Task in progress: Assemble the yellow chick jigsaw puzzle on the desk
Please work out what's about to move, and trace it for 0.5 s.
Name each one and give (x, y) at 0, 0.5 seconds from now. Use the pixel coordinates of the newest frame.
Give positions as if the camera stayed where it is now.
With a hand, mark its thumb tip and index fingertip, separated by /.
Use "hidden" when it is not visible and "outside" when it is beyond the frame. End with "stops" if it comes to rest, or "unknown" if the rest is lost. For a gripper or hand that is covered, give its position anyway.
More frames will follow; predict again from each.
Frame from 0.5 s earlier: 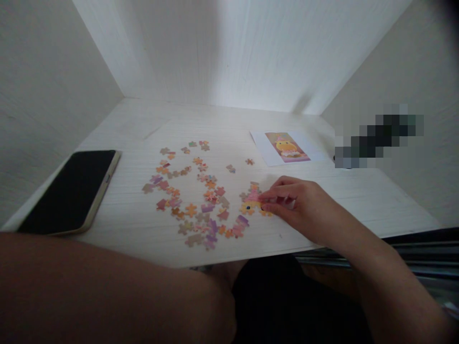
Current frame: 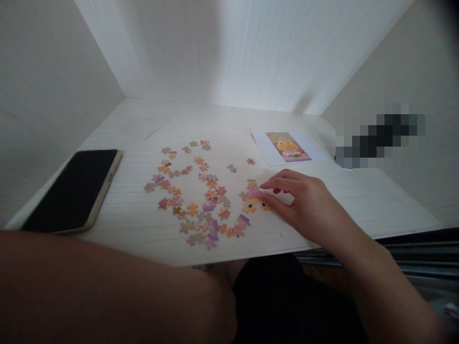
right hand: (262, 194)/(258, 192) (256, 200)/(253, 202)

